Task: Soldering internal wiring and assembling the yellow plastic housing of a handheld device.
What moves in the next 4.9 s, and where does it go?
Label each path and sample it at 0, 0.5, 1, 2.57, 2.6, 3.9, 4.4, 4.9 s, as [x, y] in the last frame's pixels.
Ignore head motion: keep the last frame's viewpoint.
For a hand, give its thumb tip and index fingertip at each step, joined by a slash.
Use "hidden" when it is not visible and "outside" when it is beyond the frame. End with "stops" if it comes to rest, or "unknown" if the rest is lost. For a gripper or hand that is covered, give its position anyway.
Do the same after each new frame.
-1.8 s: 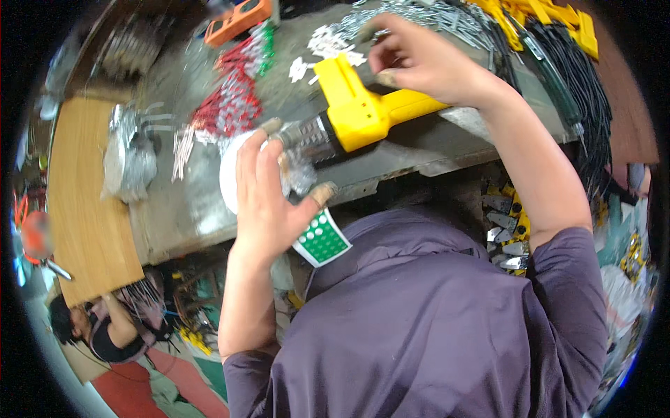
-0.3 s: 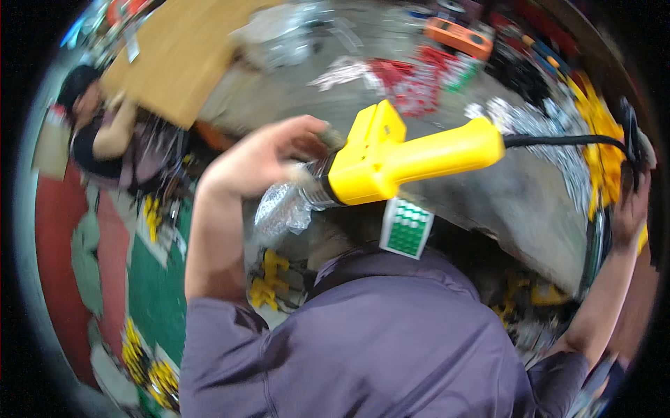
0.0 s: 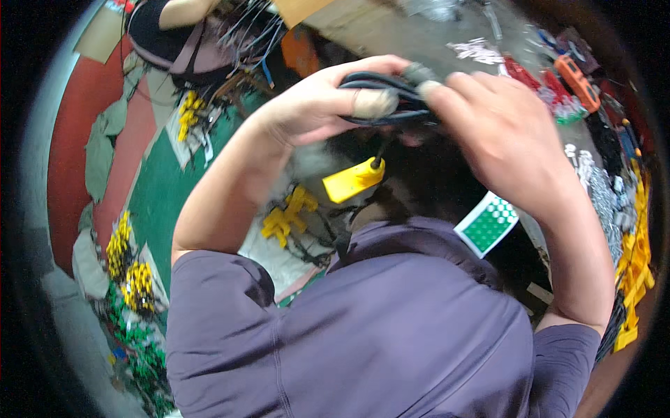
assembled yellow heating tool with black cord: [352, 181] [319, 173] hidden hidden hidden hidden hidden hidden
round heating plate in bubble wrap: outside outside outside [515, 137] [514, 137] [533, 171] stops
black plastic spacer collar: hidden hidden hidden [593, 134] [593, 134] [558, 226] [548, 219] [549, 219]
left hand: [380, 105]/[412, 83] [314, 161]/[318, 148] [329, 218]/[330, 203] [528, 180]/[563, 158] [527, 178]/[562, 154] [534, 214]/[571, 199] [537, 232]/[571, 195] [533, 234]/[567, 196]
right hand: [459, 129]/[440, 101] [458, 150]/[443, 116] [483, 207]/[480, 179] [590, 142]/[593, 135] [589, 147]/[595, 139] [547, 248]/[578, 231] [554, 231]/[560, 224] [628, 245]/[630, 250]

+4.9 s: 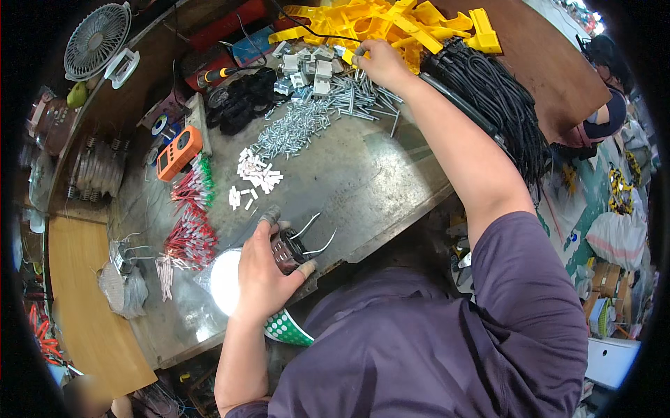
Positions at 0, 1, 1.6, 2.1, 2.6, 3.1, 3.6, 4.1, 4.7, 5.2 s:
round heating plate in bubble wrap: [243, 274] [225, 290] [225, 290] [225, 290] [225, 290] [225, 290] [225, 290] [232, 281] [236, 283] [236, 288]
yellow plastic housing half: [351, 56] [254, 221] [287, 248] [259, 225] [255, 202] [251, 193] [257, 193] [334, 208] [321, 227] [315, 231]
long silver screws: hidden [373, 98] [307, 226] [255, 180] hidden hidden hidden hidden [342, 232] [334, 240]
dark green electric screwdriver: [461, 108] [461, 108] [461, 108] [461, 108] [461, 108] [461, 108] [461, 108] [461, 108] [461, 108] [440, 94]
left hand: [309, 269]/[269, 220] [260, 258]/[254, 228] [281, 266]/[275, 237] [253, 248]/[268, 232] [247, 238]/[270, 220] [245, 226]/[272, 205] [251, 221]/[266, 199] [310, 264]/[265, 209] [318, 267]/[276, 216] [304, 279]/[254, 228]
right hand: [353, 56]/[362, 47] [392, 113]/[373, 94] [335, 222]/[285, 186] [284, 200]/[260, 177] [281, 205]/[281, 169] [275, 205]/[265, 184] [278, 103]/[279, 141] [386, 197]/[338, 178] [364, 226]/[329, 207] [451, 114]/[457, 90]

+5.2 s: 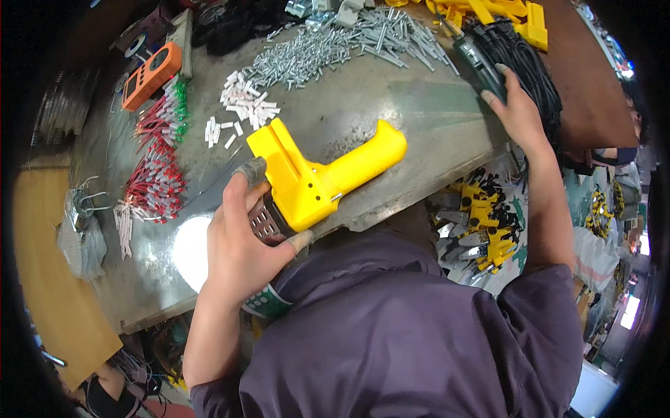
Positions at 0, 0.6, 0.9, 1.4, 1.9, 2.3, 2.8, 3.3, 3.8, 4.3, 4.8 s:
round heating plate in bubble wrap: [207, 246] [207, 247] [203, 247] [201, 248] [201, 246] [203, 249] [211, 248] [221, 265] [189, 272] [188, 266] [198, 292]
black plastic spacer collar: [280, 214] [278, 216] [279, 215] [280, 217] [278, 214] [280, 215] [276, 217] [285, 221] [233, 235] [242, 217] [227, 234]
yellow plastic housing half: [314, 183] [312, 184] [314, 181] [314, 186] [315, 185] [316, 185] [311, 186] [307, 187] [260, 216] [265, 199] [247, 219]
dark green electric screwdriver: [483, 67] [429, 100] [420, 103] [434, 108] [443, 136] [446, 141] [488, 90] [437, 97] stops
left hand: [292, 239]/[238, 170] [294, 240]/[241, 180] [297, 244]/[249, 183] [297, 246]/[239, 174] [289, 238]/[249, 182] [286, 235]/[259, 177] [253, 254]/[218, 198] [222, 265]/[210, 224] [240, 293]/[229, 277] [252, 280]/[230, 260] [170, 235]/[121, 214]
right hand: [488, 91]/[500, 70] [463, 76]/[438, 76] [460, 78]/[435, 79] [483, 84]/[454, 81] [497, 111]/[466, 114] [499, 120]/[466, 116] [493, 69]/[468, 74] [366, 167]/[345, 136] [186, 102]/[179, 92] [175, 89]/[165, 84] [161, 166]/[135, 160]

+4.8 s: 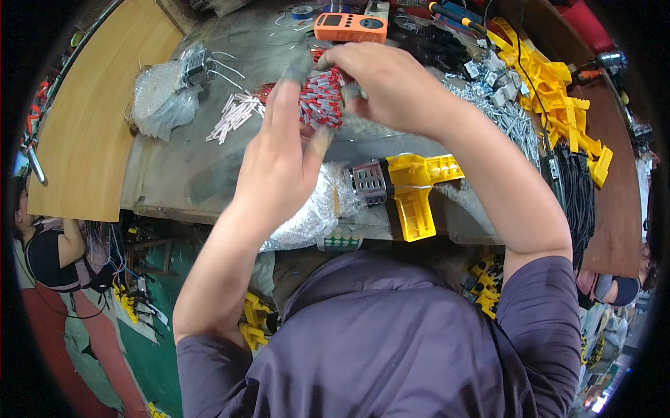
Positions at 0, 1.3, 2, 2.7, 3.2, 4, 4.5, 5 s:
round heating plate in bubble wrap: [309, 209] [293, 187] [287, 186] [288, 183] [290, 183] [297, 184] stops
yellow plastic housing half: [416, 178] [413, 186] [414, 179] [413, 179] [411, 183] [417, 198] [420, 201] [419, 191]
red indicator light with wires: [327, 89] [406, 162] [416, 152] [416, 152] [416, 152] [421, 169] [418, 166] [411, 158]
green indicator light with wires: hidden hidden hidden [439, 140] [436, 185] [436, 155] [423, 161] [422, 156]
left hand: [319, 146]/[301, 91] [380, 207]/[384, 144] [385, 210]/[383, 157] [378, 179]/[368, 142] [370, 174]/[367, 139] [420, 195]/[412, 156] [422, 185]/[409, 151] [392, 135]/[386, 98]
right hand: [354, 93]/[340, 70] [428, 173]/[425, 168] [321, 81]/[318, 66] [439, 136]/[434, 128] [432, 190]/[422, 183] [434, 194]/[435, 187] [416, 190]/[413, 188] [447, 158]/[445, 150]

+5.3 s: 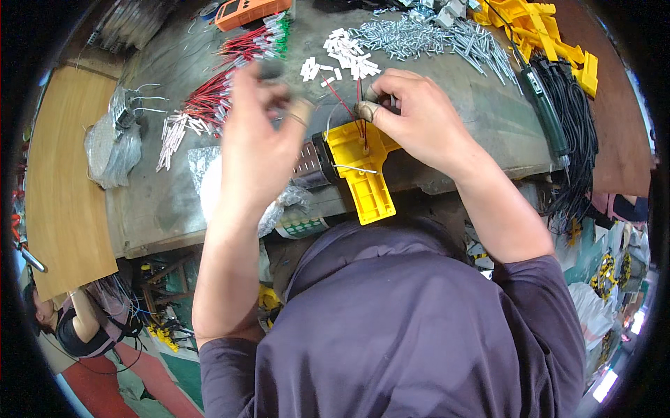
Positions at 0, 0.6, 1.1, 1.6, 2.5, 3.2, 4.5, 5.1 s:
red indicator light with wires: [349, 111] [349, 114] [339, 99] [338, 100] [346, 111] [340, 105] [347, 110] [350, 148]
green indicator light with wires: [361, 104] [364, 99] [352, 92] [351, 94] [360, 114] [357, 92] [359, 102] [359, 102]
left hand: [300, 98]/[271, 65] [322, 121]/[287, 83] [318, 118]/[275, 88] [320, 122]/[279, 90] [336, 137]/[310, 99] [332, 133]/[316, 107] [330, 139]/[296, 106] [335, 152]/[299, 123]
right hand: [366, 112]/[379, 104] [364, 122]/[368, 109] [343, 131]/[340, 122] [350, 138]/[346, 124] [370, 117]/[361, 94] [374, 137]/[359, 125] [374, 108]/[359, 86] [361, 157]/[362, 111]

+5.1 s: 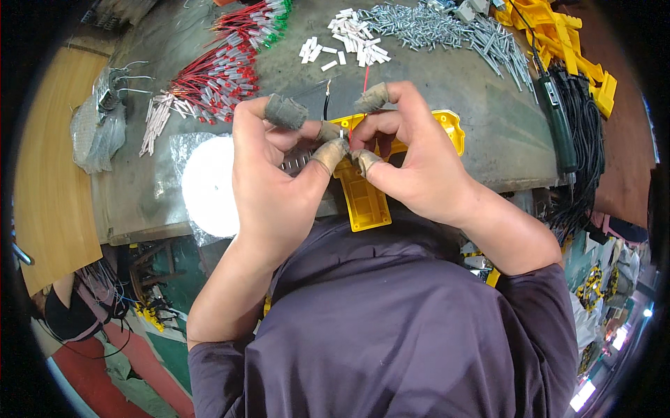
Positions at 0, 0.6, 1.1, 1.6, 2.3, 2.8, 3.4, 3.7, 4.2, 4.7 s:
round heating plate in bubble wrap: [215, 186] [215, 186] [215, 186] [215, 186] [215, 186] [215, 186] [245, 170] [233, 169] [230, 160] [238, 193]
black plastic spacer collar: [323, 162] [323, 162] [323, 162] [323, 162] [323, 162] [323, 162] [318, 163] [292, 158] [289, 148] [305, 155]
yellow plastic housing half: [362, 167] [362, 167] [362, 167] [362, 167] [362, 167] [362, 167] [368, 157] [332, 151] [327, 137] [355, 144]
red indicator light with wires: [351, 144] [357, 150] [359, 146] [365, 149] [360, 146] [353, 154] hidden hidden hidden hidden
bundled black power cord: hidden hidden hidden hidden hidden hidden hidden [601, 138] [616, 130] [620, 203]
left hand: [334, 147]/[295, 112] [333, 159]/[312, 118] [341, 158]/[332, 134] [335, 164]/[311, 133] [333, 160]/[310, 132] [344, 179]/[312, 117] [294, 207]/[252, 135] [269, 195]/[230, 127] [248, 178]/[195, 111] [488, 251]/[506, 187]
right hand: [362, 156]/[368, 103] [395, 152]/[374, 123] [379, 162]/[370, 133] [383, 145]/[371, 129] [381, 133]/[365, 119] [403, 129]/[391, 90] [590, 108]/[589, 102] [603, 136]/[602, 132] [614, 140]/[621, 147] unknown

